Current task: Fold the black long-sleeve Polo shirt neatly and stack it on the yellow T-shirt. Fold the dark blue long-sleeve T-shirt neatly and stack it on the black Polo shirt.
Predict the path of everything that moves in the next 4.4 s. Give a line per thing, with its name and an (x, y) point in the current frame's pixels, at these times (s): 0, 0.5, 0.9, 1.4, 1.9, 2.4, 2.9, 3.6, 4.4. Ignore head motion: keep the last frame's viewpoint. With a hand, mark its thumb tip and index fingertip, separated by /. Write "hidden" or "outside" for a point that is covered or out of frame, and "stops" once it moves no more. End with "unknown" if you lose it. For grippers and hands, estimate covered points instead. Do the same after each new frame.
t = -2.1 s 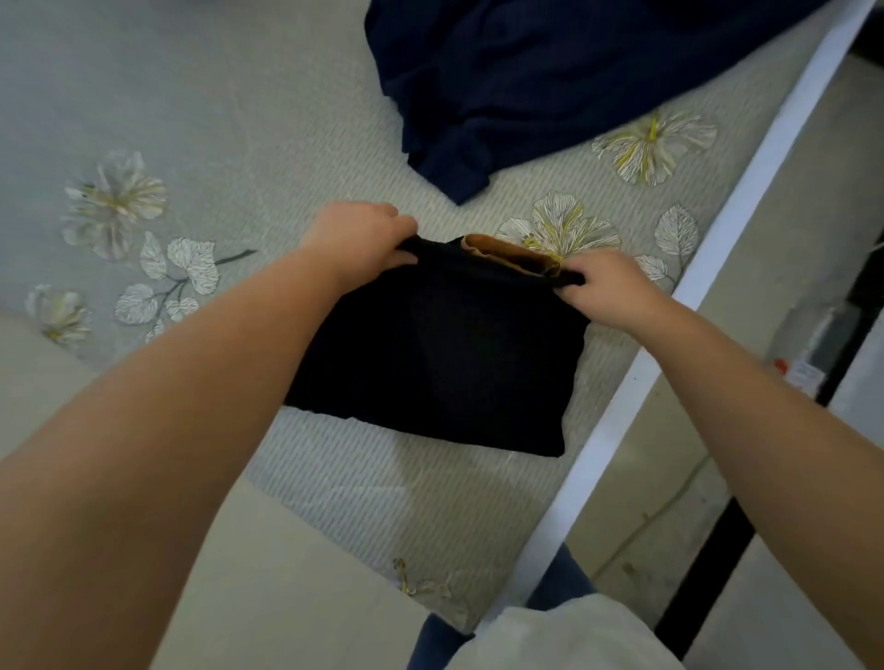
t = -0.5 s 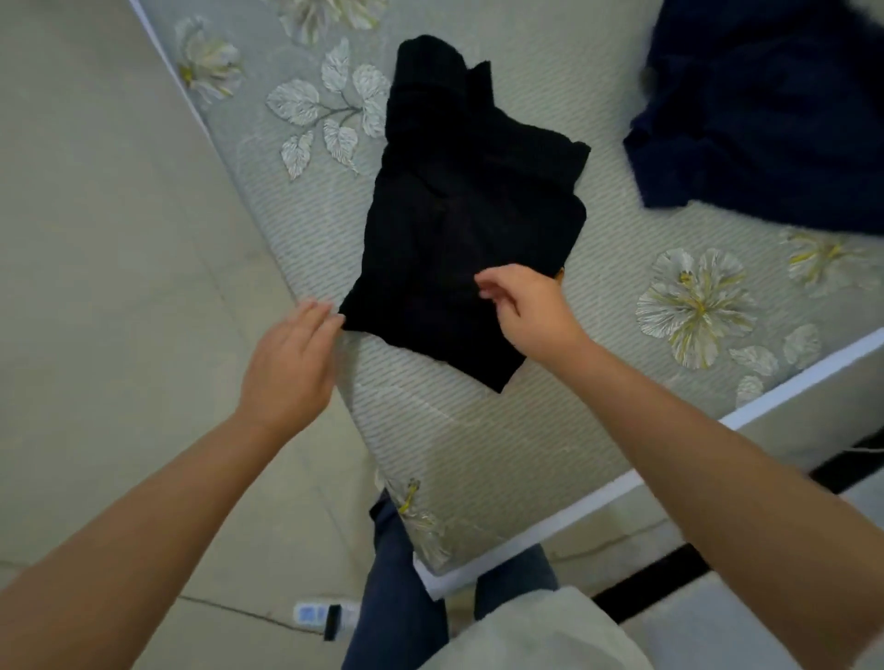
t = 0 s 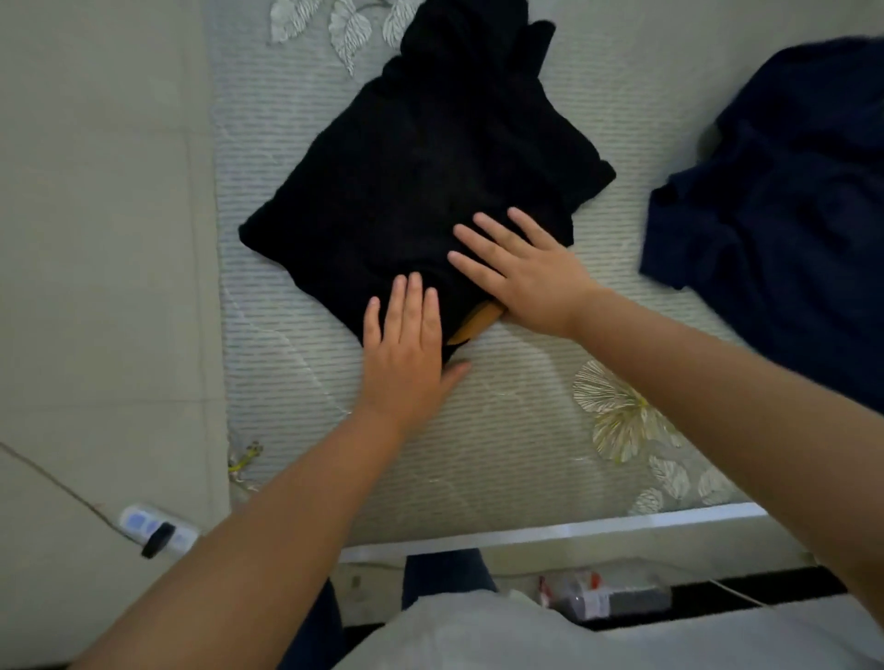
black long-sleeve Polo shirt: (428, 187) (442, 174) (585, 398) outside hidden outside outside outside hidden
dark blue long-sleeve T-shirt: (794, 214) (794, 214) (794, 214) (794, 214) (794, 214) (794, 214) (794, 214) (794, 214) (863, 284)
left hand: (462, 364)/(414, 288) (385, 336)/(407, 280) (591, 381)/(682, 301) unknown
right hand: (492, 284)/(446, 239) (501, 268)/(456, 227) (785, 415)/(810, 283) unknown

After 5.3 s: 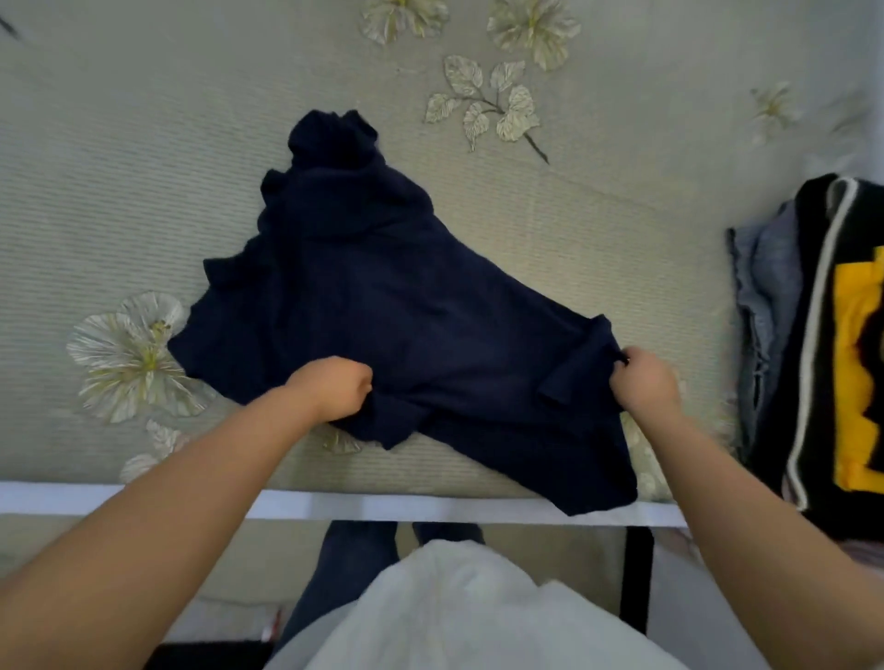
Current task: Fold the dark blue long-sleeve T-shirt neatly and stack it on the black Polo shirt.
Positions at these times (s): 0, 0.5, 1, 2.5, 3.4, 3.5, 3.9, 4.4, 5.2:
dark blue long-sleeve T-shirt: (414, 325) (475, 320) (481, 327) (498, 316) (512, 333) (513, 332) (794, 399) hidden hidden
left hand: (366, 376)/(355, 390) (443, 351)/(445, 323) (423, 362)/(413, 336) (476, 403)/(483, 394) (525, 302)/(548, 277) (537, 306)/(543, 285) (662, 244)/(634, 248) unknown
right hand: (620, 364)/(618, 364) (678, 288)/(683, 270) (526, 364)/(516, 346) (624, 356)/(613, 368) (485, 404)/(477, 407) (494, 407)/(493, 410) (699, 442)/(690, 438) unknown

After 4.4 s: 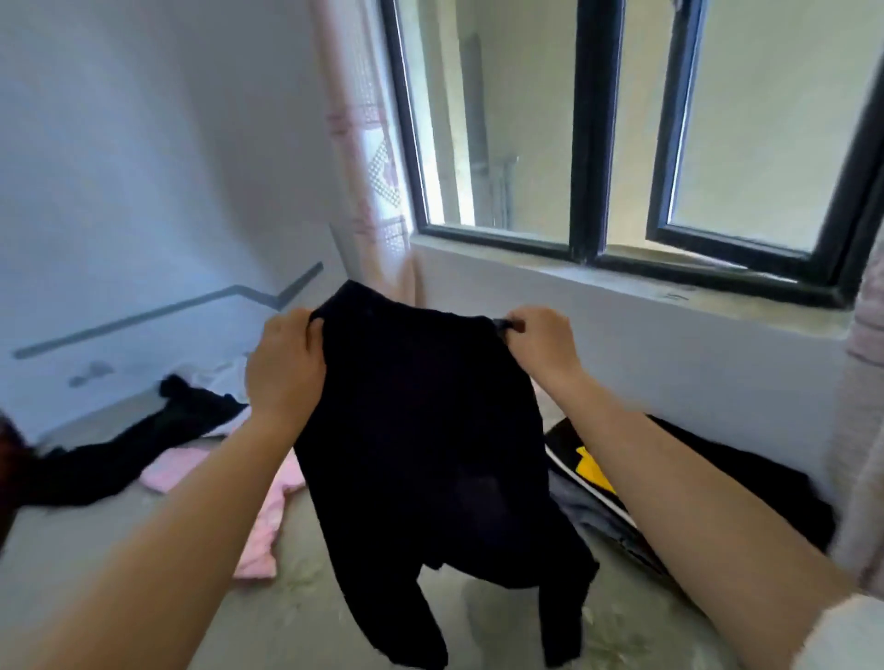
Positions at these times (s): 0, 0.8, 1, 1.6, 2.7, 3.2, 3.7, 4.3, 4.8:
dark blue long-sleeve T-shirt: (428, 449) (287, 365) (293, 391) (358, 478) outside outside (352, 645) outside outside
left hand: (310, 312)/(306, 321) outside (9, 196)/outside (132, 344)/(106, 344) (193, 606)/(157, 619) (243, 633)/(238, 655) (251, 569)/(237, 582) (289, 631)/(269, 619) outside
right hand: (508, 324)/(502, 332) (360, 129)/(355, 105) (350, 185)/(337, 161) (414, 281)/(403, 258) (388, 495)/(385, 481) (387, 538)/(383, 536) (355, 504)/(357, 508) (318, 625)/(317, 598) (316, 618)/(315, 594)

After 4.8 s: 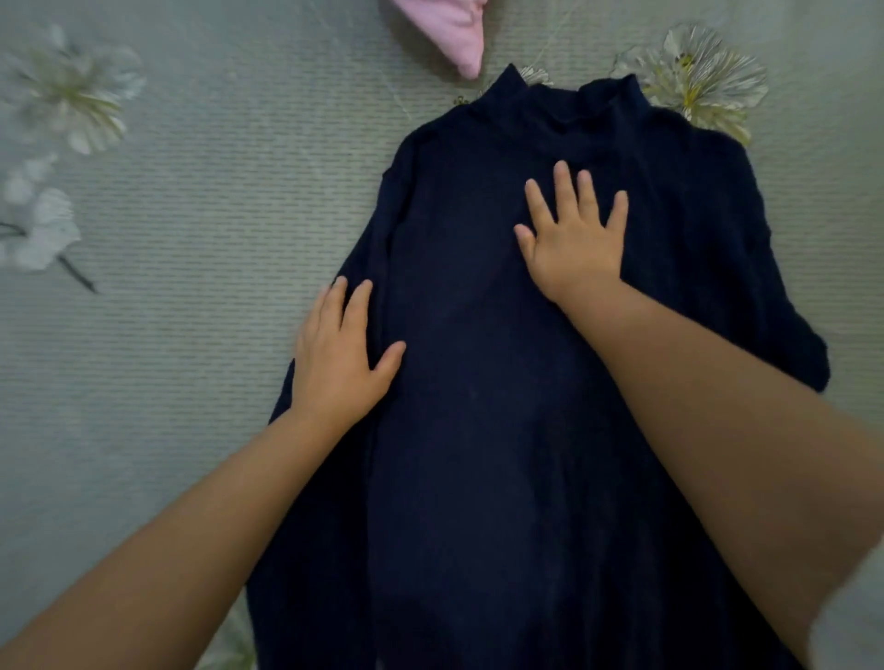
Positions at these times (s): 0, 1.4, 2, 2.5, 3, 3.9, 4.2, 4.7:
dark blue long-sleeve T-shirt: (539, 414) (465, 502) (388, 638) (550, 487) (542, 428) (523, 369) (525, 374) (548, 395)
left hand: (399, 337)/(357, 271) (172, 610)/(169, 532) (180, 582)/(174, 523) (373, 345)/(411, 304) (305, 179)/(305, 187) (300, 171)/(316, 159) (409, 258)/(409, 206) (505, 336)/(480, 277)
right hand: (521, 221)/(535, 172) (359, 629)/(396, 619) outside (620, 536)/(609, 475) (631, 358)/(618, 356) (703, 179)/(693, 175) (667, 228)/(690, 194) (602, 422)/(625, 395)

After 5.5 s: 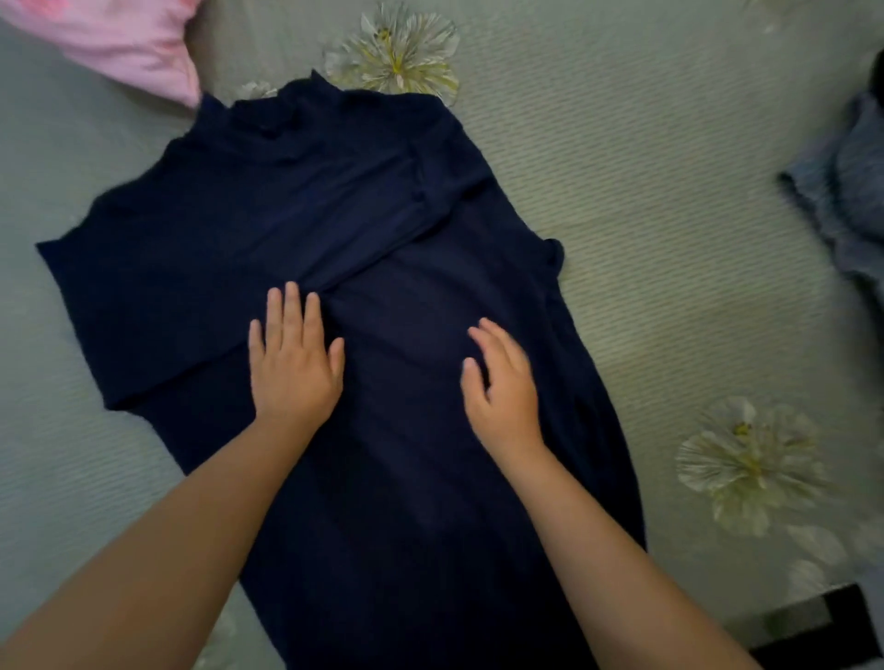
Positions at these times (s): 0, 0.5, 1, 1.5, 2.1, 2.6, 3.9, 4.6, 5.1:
dark blue long-sleeve T-shirt: (387, 380) (395, 374) (381, 348) (373, 351) (332, 382) (320, 354) (323, 322) (345, 324) (352, 351)
left hand: (335, 336)/(300, 290) (438, 363)/(369, 302) (444, 278)/(399, 278) (451, 261)/(394, 204) (160, 382)/(123, 372) (246, 326)/(220, 297) (264, 211)/(269, 220) (270, 228)/(238, 207) (231, 253)/(214, 277)
right hand: (462, 354)/(466, 324) (589, 327)/(595, 339) (744, 188)/(748, 194) (659, 188)/(671, 199) (410, 301)/(387, 259) (443, 193)/(421, 162) (427, 107)/(414, 129) (426, 223)/(424, 175) (532, 273)/(480, 232)

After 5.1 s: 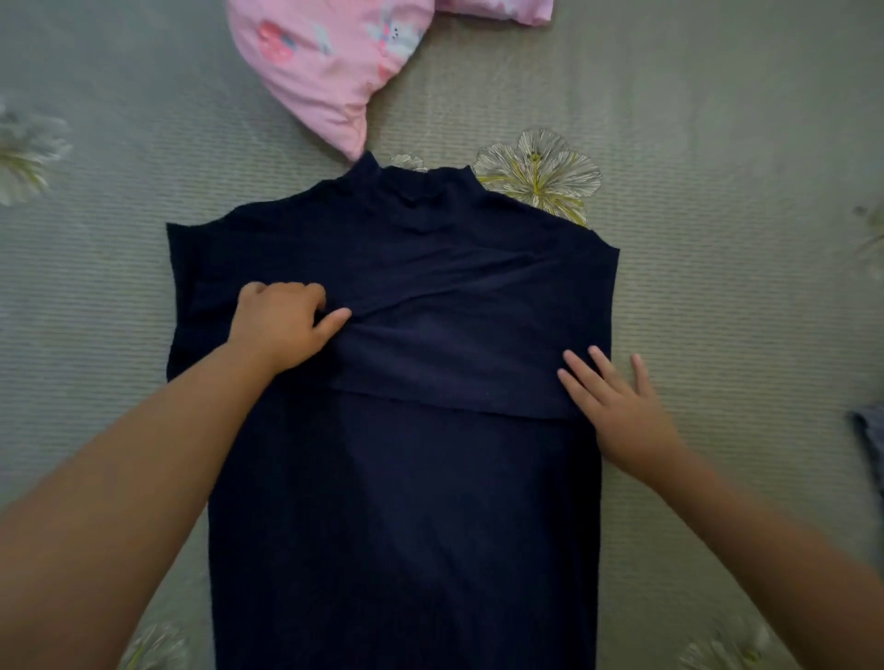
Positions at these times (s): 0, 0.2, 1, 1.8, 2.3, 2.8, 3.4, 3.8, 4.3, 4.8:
dark blue long-sleeve T-shirt: (407, 428) (398, 428) (380, 405) (395, 438) (403, 515) (411, 561) (377, 634) (370, 632) outside outside
left hand: (338, 301)/(311, 313) (262, 305)/(237, 266) (153, 307)/(158, 285) (329, 578)/(323, 528) outside/(316, 629) outside outside outside outside outside
right hand: (598, 417)/(562, 360) (524, 381)/(524, 367) (408, 234)/(421, 244) (419, 584)/(438, 540) (416, 620)/(431, 556) outside outside outside outside outside

